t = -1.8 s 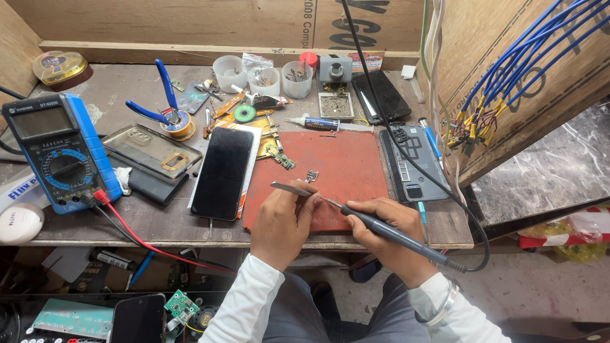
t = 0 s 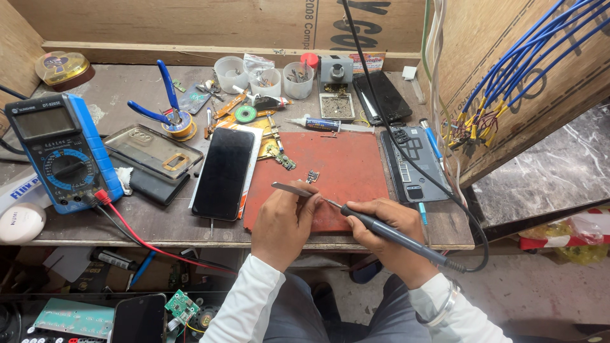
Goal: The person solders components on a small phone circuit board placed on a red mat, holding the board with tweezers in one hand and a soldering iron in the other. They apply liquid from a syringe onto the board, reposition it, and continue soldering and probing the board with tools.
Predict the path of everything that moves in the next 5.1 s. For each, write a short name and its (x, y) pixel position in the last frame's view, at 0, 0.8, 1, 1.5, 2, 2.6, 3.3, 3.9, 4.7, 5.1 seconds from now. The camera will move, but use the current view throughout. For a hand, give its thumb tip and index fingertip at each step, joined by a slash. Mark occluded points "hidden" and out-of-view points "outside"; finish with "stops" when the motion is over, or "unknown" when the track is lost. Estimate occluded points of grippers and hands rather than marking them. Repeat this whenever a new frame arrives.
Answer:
right hand: (353, 219)/(351, 204) (352, 219)/(350, 204) (351, 220)/(350, 204) (354, 221)/(353, 208) (360, 214)/(360, 203) (362, 210)/(363, 201) (362, 213)/(362, 202) (360, 215)/(360, 204) (352, 220)/(351, 205) (351, 222)/(351, 207)

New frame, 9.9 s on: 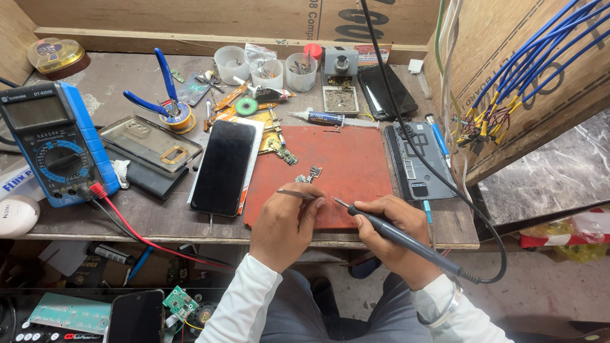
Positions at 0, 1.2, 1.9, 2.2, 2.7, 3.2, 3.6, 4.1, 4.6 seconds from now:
grey soldering iron: (403, 239) (411, 227) (407, 229) (412, 229) (412, 230) (411, 230) (411, 230) (410, 231) (420, 206)
metal tweezers: (299, 194) (300, 189) (296, 187) (296, 187) (292, 187) (280, 181) (275, 176) (276, 180) (280, 182)
left hand: (320, 198)/(316, 195) (317, 199)/(319, 197) (317, 200)/(316, 197) (317, 199)/(317, 196) (313, 192)/(314, 188) (305, 187)/(303, 184) (300, 182)/(296, 177) (302, 182)/(297, 179) (301, 189)/(302, 181)
right hand: (361, 216)/(360, 205) (364, 214)/(359, 202) (361, 215)/(358, 202) (366, 211)/(362, 199) (368, 209)/(364, 198) (366, 208)/(363, 196) (366, 208)/(363, 197) (366, 208)/(364, 196) (370, 189)/(381, 178)

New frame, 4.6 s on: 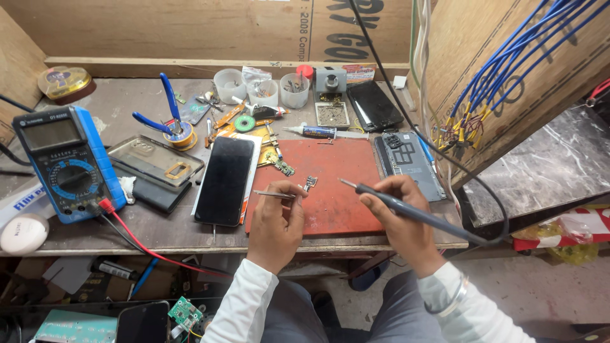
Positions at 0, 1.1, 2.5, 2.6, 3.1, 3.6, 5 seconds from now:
grey soldering iron: (412, 211) (348, 80) stops
metal tweezers: (278, 194) (285, 195) (287, 198) (287, 199) (287, 194) (290, 196) (292, 201)
flux syringe with blue label: (325, 132) (325, 132) (362, 142) (372, 158) (406, 201) (402, 212) (386, 202)
left hand: (298, 200)/(299, 192) (303, 201)/(302, 194) (309, 204)/(305, 192) (309, 205)/(303, 187) (309, 204)/(298, 179) (309, 206)/(300, 179) (309, 209)/(306, 193)
right hand: (364, 197)/(374, 187) (331, 82)/(335, 74) (372, 159)/(373, 141) (385, 176)/(384, 157) (421, 215)/(422, 198) (415, 218)/(413, 201) (385, 202)/(379, 191)

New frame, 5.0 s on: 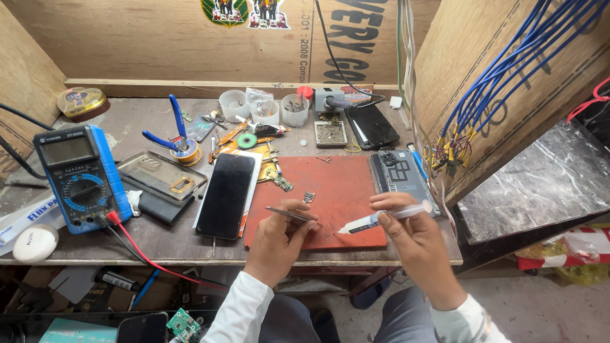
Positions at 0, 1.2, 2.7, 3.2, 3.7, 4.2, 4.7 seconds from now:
metal tweezers: (292, 215) (272, 210) (291, 229) stops
left hand: (308, 224)/(305, 208) (295, 212)/(281, 198) (315, 229)/(299, 220) stops
right hand: (382, 218)/(376, 207) (396, 199)/(390, 198) (448, 201)/(399, 210) (456, 207)/(405, 228) (450, 208)/(406, 230) stops

